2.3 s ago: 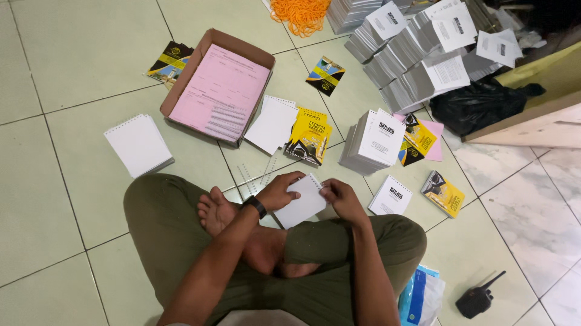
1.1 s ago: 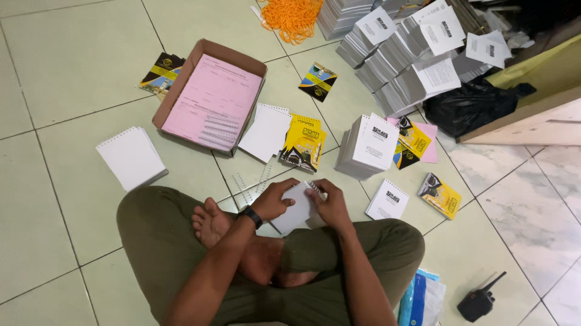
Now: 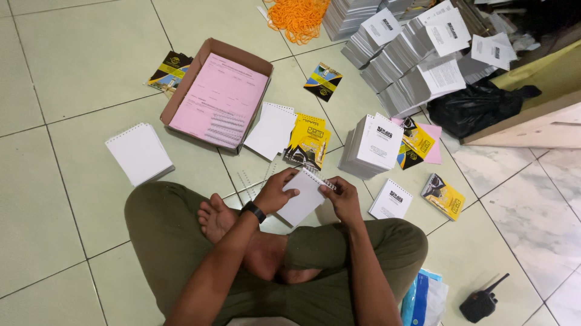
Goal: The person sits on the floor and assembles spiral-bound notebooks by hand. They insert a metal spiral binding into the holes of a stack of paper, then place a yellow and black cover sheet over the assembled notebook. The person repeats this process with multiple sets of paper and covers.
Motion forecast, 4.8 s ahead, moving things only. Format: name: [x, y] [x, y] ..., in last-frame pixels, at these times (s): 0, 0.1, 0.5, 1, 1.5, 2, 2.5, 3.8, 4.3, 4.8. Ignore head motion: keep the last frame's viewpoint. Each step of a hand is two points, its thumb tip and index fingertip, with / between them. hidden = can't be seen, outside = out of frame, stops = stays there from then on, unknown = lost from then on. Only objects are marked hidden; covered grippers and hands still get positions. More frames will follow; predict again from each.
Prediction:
white spiral notebook: [300, 197] [303, 197] [307, 184] [310, 166] [305, 183] [304, 183] [303, 183] [294, 169] [293, 173] [292, 175]
left hand: [299, 191]/[301, 173] [300, 192]/[303, 174] [297, 184]/[297, 168] [301, 180]/[291, 157] [301, 177]/[304, 171] [301, 173]/[302, 173] [300, 173]/[303, 174] [283, 155]/[288, 151] [281, 155]/[302, 157] [275, 156]/[301, 159]
right hand: [321, 187]/[324, 186] [322, 185]/[326, 184] [315, 191]/[319, 180] [311, 187]/[316, 175] [318, 180]/[321, 171] [318, 182]/[321, 172] [317, 183]/[321, 172] [296, 201]/[299, 182] [314, 184]/[309, 186] [311, 188]/[307, 186]

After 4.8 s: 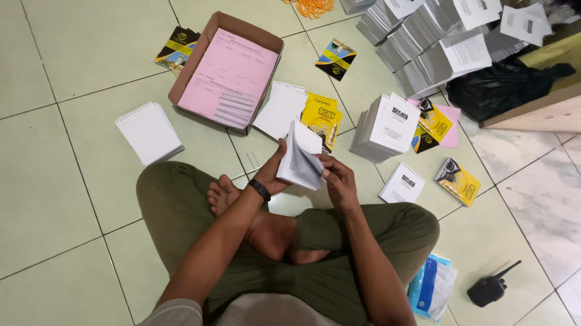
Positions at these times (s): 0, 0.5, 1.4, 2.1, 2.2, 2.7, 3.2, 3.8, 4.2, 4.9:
white spiral notebook: [301, 157] [297, 154] [149, 134] [143, 131] stops
punched paper pad with printed title page: [402, 185] [402, 185] [402, 185] [402, 185] [402, 185] [402, 185] [398, 184] [373, 185] [319, 161] [318, 158]
left hand: [285, 137]/[312, 141] [294, 146]/[303, 146] [150, 134]/[127, 131] [259, 150]/[258, 131] [279, 164]/[283, 146] [279, 165]/[280, 152] [280, 165]/[281, 153] [280, 167]/[285, 151] [314, 168]/[320, 162] [310, 159]/[303, 144]
right hand: [321, 171]/[317, 168] [306, 172]/[303, 164] [159, 146]/[178, 131] [289, 141]/[289, 134] [334, 139]/[345, 124] [393, 124]/[407, 122] [403, 180]/[410, 164] [382, 186]/[385, 169] [328, 171]/[324, 157] [326, 169]/[325, 166]

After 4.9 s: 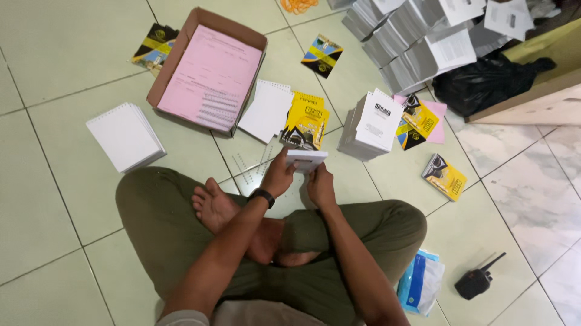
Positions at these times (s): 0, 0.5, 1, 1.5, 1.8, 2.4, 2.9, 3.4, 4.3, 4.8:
punched paper pad with printed title page: [306, 160] [304, 161] [285, 158] [258, 150] [255, 151] [248, 162] [210, 130] [229, 137] [312, 154] [311, 159]
yellow and black cover sheet: [305, 125] [305, 125] [305, 125] [306, 121] [304, 127] [260, 141] [217, 126] [238, 133] hidden hidden
left hand: [298, 162]/[290, 147] [297, 161]/[288, 149] [283, 153]/[277, 141] [259, 144]/[256, 133] [256, 143]/[252, 133] [250, 130]/[250, 126] [206, 129]/[194, 126] [226, 135]/[214, 125] [305, 155]/[296, 142] [300, 162]/[294, 147]
right hand: [315, 170]/[313, 167] [314, 172]/[312, 170] [302, 170]/[302, 160] [309, 149]/[302, 134] [302, 148]/[301, 147] [268, 162]/[258, 156] [255, 142]/[253, 115] [272, 113]/[271, 109] [319, 165]/[325, 152] [317, 170]/[318, 168]

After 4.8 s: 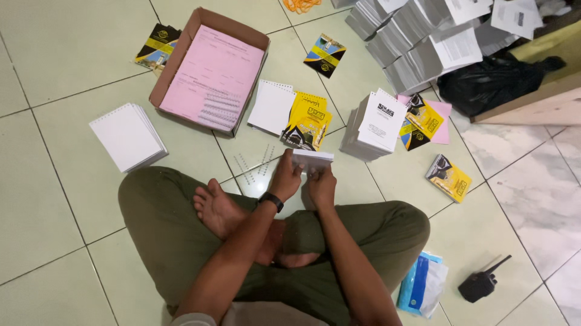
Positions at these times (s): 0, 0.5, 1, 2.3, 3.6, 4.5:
punched paper pad with printed title page: [312, 160] [308, 158] [242, 133] [298, 184] [301, 192] [297, 192]
metal spiral binding: [266, 158] [266, 158] [267, 166] [310, 161] [315, 173] [316, 172]
left hand: [301, 163]/[295, 148] [299, 161]/[293, 154] [236, 133]/[226, 126] [303, 175]/[295, 160] [298, 186]/[300, 172] [301, 183]/[299, 169]
right hand: [318, 171]/[319, 169] [312, 169]/[315, 167] [270, 167]/[274, 162] [312, 164]/[313, 154] [307, 174]/[310, 171] [313, 167]/[316, 172]

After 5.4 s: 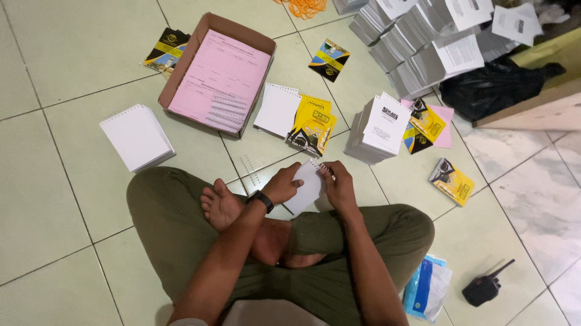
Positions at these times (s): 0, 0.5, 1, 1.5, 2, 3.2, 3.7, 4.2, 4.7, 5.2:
left hand: [304, 179]/[300, 163] [306, 180]/[303, 165] [304, 178]/[300, 164] [305, 174]/[301, 159] [310, 177]/[303, 161] [306, 179]/[304, 173] [306, 180]/[304, 166] [308, 183]/[306, 168] [307, 187]/[308, 175] [305, 179]/[310, 172]
right hand: [320, 169]/[321, 168] [325, 168]/[327, 170] [322, 170]/[328, 171] [327, 171]/[332, 169] [331, 170]/[333, 171] [324, 175]/[333, 167] [321, 174]/[328, 172] [320, 173]/[327, 171] [320, 173]/[322, 171] [317, 175]/[328, 173]

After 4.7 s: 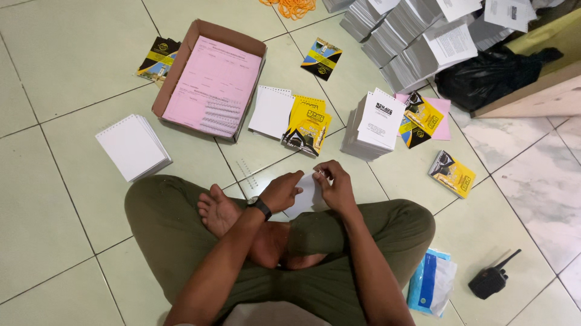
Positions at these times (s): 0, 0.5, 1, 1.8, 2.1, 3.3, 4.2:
punched paper pad with printed title page: [303, 194] [307, 182] [302, 163] [313, 178] [314, 175] [313, 183] [309, 189]
metal spiral binding: [322, 175] [322, 177] [312, 180] [314, 176] [317, 172] [323, 168] [324, 173]
left hand: [303, 187]/[304, 176] [300, 180]/[305, 173] [296, 166]/[303, 163] [298, 175]/[308, 170] [299, 174]/[308, 167] [305, 178]/[308, 170] [303, 182]/[306, 179]
right hand: [314, 174]/[317, 171] [311, 176]/[323, 173] [318, 176]/[313, 167] [323, 182]/[320, 170] [324, 178]/[323, 169] [327, 174]/[327, 168] [318, 177]/[322, 169]

